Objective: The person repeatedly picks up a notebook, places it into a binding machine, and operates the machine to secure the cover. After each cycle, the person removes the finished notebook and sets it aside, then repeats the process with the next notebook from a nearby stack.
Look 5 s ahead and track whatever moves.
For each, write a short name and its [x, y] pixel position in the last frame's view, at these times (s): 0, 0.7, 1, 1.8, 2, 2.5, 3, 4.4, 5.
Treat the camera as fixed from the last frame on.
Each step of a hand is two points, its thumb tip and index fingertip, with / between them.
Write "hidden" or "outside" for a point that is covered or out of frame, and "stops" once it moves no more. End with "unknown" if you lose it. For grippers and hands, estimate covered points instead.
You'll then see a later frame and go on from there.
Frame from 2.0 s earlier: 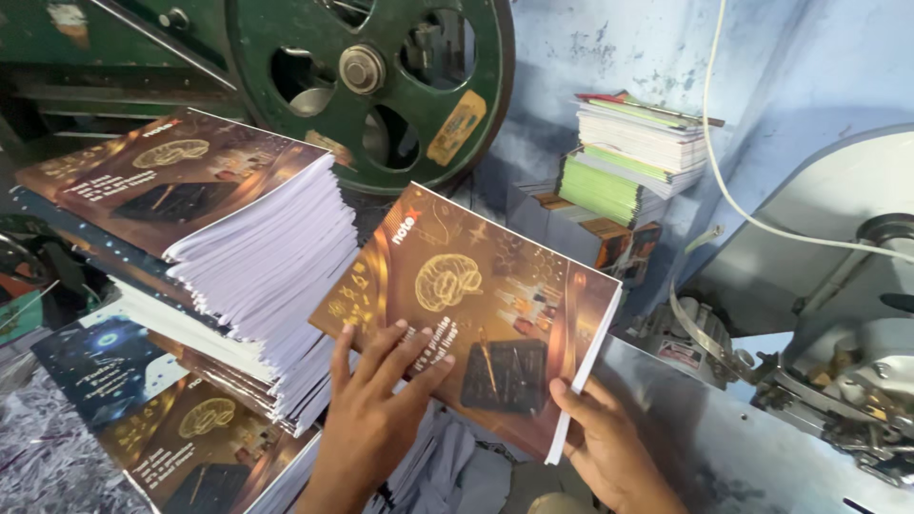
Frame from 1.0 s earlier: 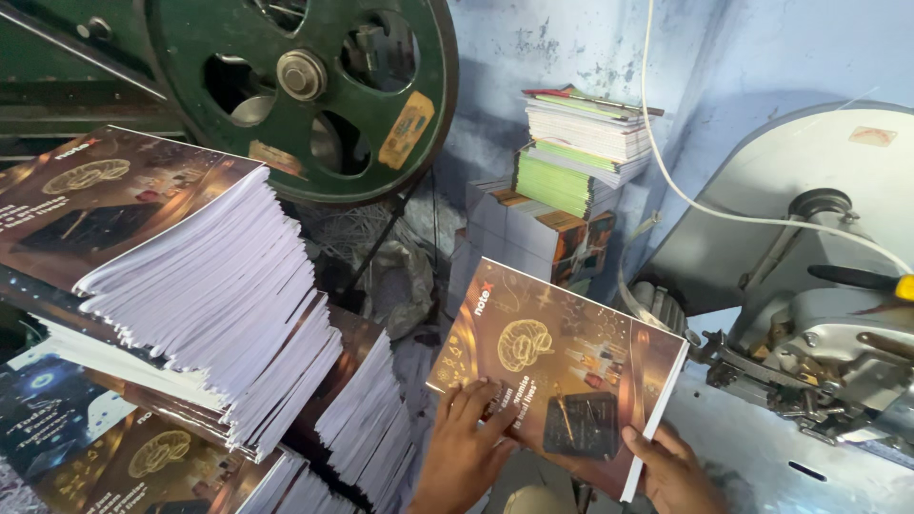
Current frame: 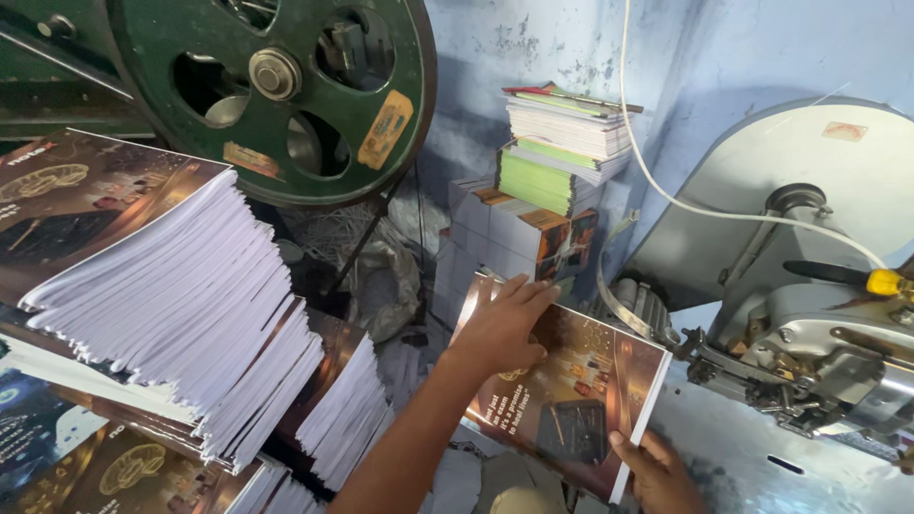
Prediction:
brown noteX notebook with brain design: [557, 383] [556, 388] [555, 388] [553, 390] [552, 390] [545, 395] [546, 394] [491, 377] [472, 376]
left hand: [538, 355]/[553, 288] [538, 350]/[561, 309] [538, 350]/[561, 310] [539, 351]/[556, 316] [539, 353]/[554, 317] [486, 332]/[481, 294] [461, 358]/[461, 343] [412, 399]/[416, 382] [370, 393]/[384, 367]
right hand: [620, 440]/[610, 428] [616, 442]/[609, 429] [619, 440]/[611, 430] [615, 439]/[606, 422] [616, 439]/[608, 422] [615, 443]/[610, 430] [620, 442]/[613, 431] [570, 487]/[582, 409] [552, 472]/[526, 437]

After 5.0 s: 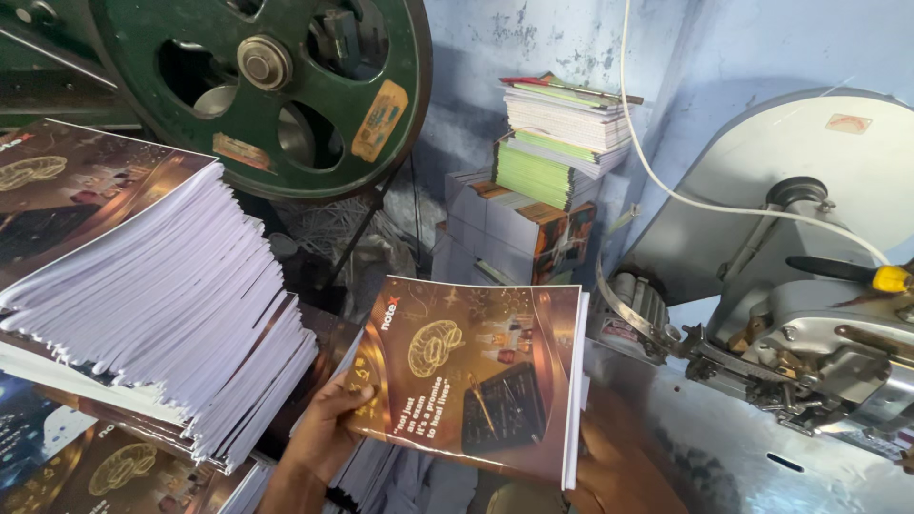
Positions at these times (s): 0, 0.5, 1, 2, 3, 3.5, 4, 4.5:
brown noteX notebook with brain design: [471, 374] [467, 343] [463, 349] [519, 380] [563, 402] [590, 418] [626, 432] [654, 448]
left hand: [368, 390]/[382, 364] [321, 332]/[363, 329] [334, 348]/[349, 337] [454, 293]/[452, 291] [492, 308]/[481, 297] [523, 324]/[512, 316] [551, 336]/[538, 322] [574, 344]/[561, 336]
right hand: [551, 474]/[526, 438] [539, 445]/[519, 411] [535, 423]/[522, 399] [600, 375]/[611, 388] [649, 396]/[669, 410] [686, 414]/[711, 423] [727, 430]/[751, 445] [758, 439]/[783, 469]

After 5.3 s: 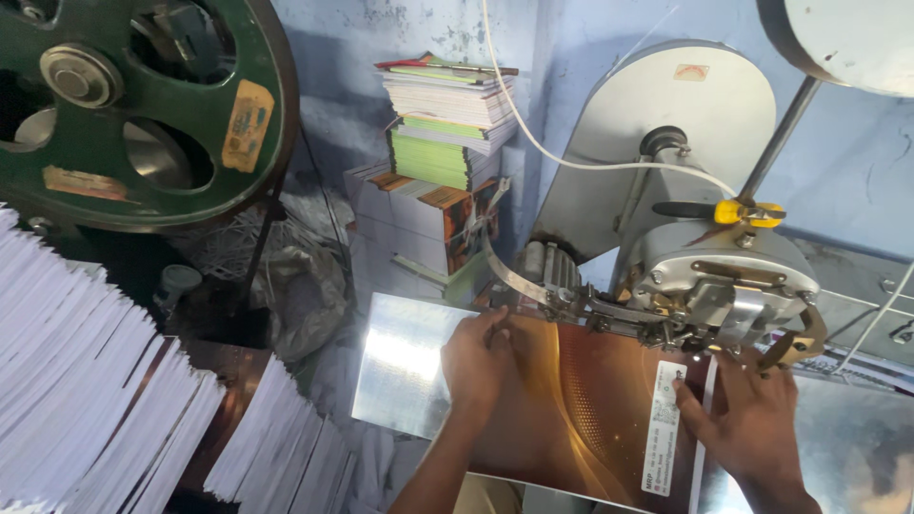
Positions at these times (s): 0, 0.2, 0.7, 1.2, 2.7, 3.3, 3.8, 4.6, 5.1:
brown noteX notebook with brain design: [588, 414] [591, 416] [591, 418] [592, 419] [646, 427] [666, 432] [676, 438] [695, 441] [719, 445]
left hand: [502, 336]/[500, 310] [505, 335]/[504, 310] [505, 336]/[505, 311] [506, 339]/[503, 313] [556, 363]/[563, 341] [564, 373]/[577, 342] [583, 371]/[588, 348] [583, 385]/[598, 352] [603, 389]/[618, 352]
right hand: [679, 393]/[707, 352] [686, 400]/[716, 353] [688, 400]/[715, 351] [688, 402]/[716, 355] [676, 404]/[713, 353] [692, 410]/[730, 354] [701, 413]/[742, 356] [701, 408]/[730, 353] [668, 401]/[712, 352]

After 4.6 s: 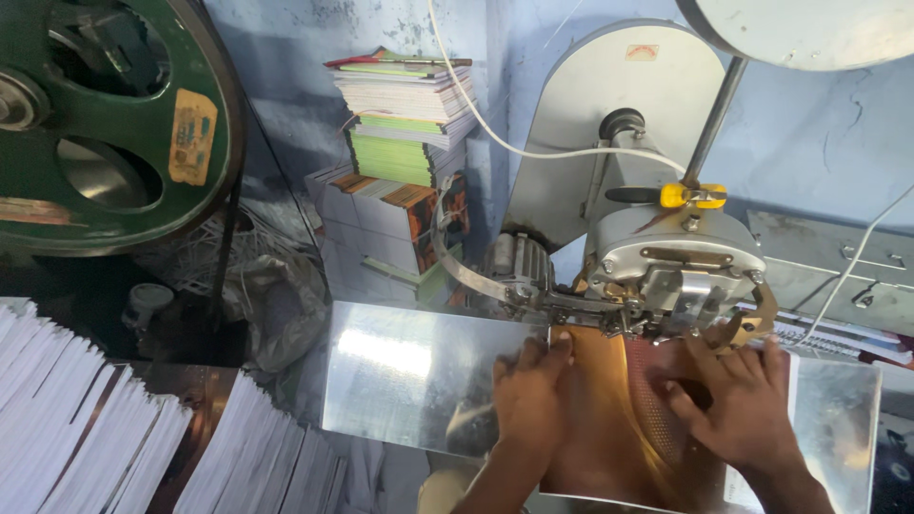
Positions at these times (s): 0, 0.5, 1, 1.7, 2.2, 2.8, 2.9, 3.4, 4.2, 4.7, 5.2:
brown noteX notebook with brain design: [664, 423] [687, 425] [707, 428] [727, 432] [733, 433] [736, 434] [733, 432] [733, 431] [740, 435] [747, 439] [781, 446]
left hand: [554, 375]/[566, 341] [574, 378]/[586, 339] [600, 376]/[604, 344] [618, 377]/[617, 345] [626, 377]/[624, 349] [629, 377]/[626, 348] [628, 380]/[626, 347] [627, 377]/[626, 348] [638, 393]/[635, 347] [645, 400]/[616, 340] [649, 416]/[626, 391]
right hand: [670, 389]/[695, 332] [636, 386]/[677, 333] [644, 388]/[676, 336] [663, 392]/[692, 332] [667, 395]/[695, 336] [670, 394]/[699, 336] [668, 391]/[696, 333] [670, 390]/[697, 331] [766, 398]/[736, 331] [787, 405]/[764, 342] [824, 397]/[816, 346]

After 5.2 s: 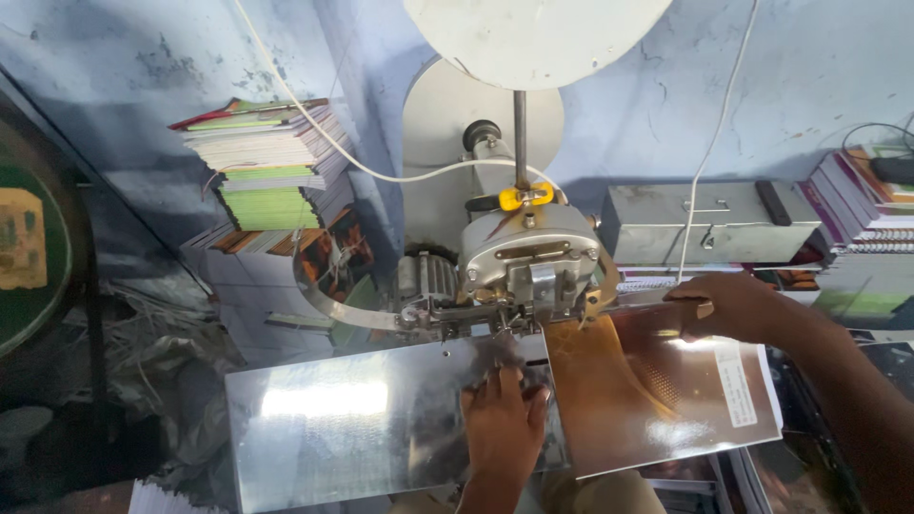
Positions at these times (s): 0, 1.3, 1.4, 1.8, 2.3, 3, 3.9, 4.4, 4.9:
brown noteX notebook with brain design: [660, 388] [770, 314] [780, 290] [801, 248] [723, 304] [745, 333] [730, 325] [724, 334] [718, 342]
left hand: [544, 396]/[520, 378] [544, 396]/[526, 384] [543, 396]/[525, 384] [545, 395]/[528, 392] [546, 396]/[529, 388] [573, 400]/[552, 399] [655, 323]/[665, 346] [654, 327]/[661, 347] [652, 329]/[663, 349]
right hand: [680, 336]/[668, 294] [868, 291]/[866, 275] [892, 282]/[893, 264] [911, 266]/[907, 258] [790, 340]/[789, 342] [722, 386]/[714, 350] [692, 399]/[694, 349] [755, 406]/[764, 386] [799, 425]/[767, 417]

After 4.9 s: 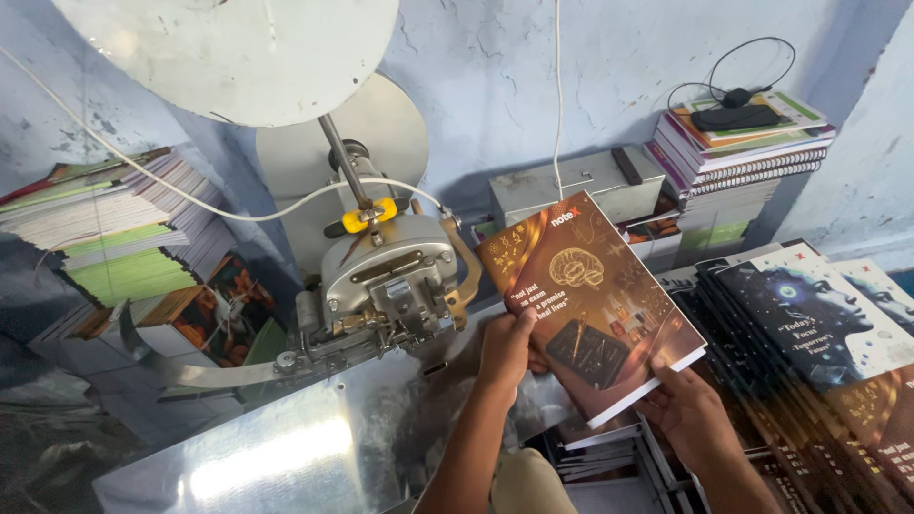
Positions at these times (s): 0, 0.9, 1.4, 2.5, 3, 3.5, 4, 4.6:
brown noteX notebook with brain design: [590, 307] [678, 307] [702, 332] hidden hidden hidden hidden hidden
left hand: [530, 311]/[546, 326] [532, 325]/[540, 328] [535, 323]/[540, 329] [532, 324]/[541, 329] [533, 323]/[540, 330] [539, 329]/[533, 312] [535, 334]/[521, 301] [521, 361]/[508, 318]
right hand: [666, 363]/[644, 362] [731, 384]/[725, 378] [746, 402]/[742, 403] [677, 394]/[674, 392] [678, 313]/[703, 308] [603, 297]/[630, 261] [555, 328]/[551, 284] [551, 323]/[538, 284]

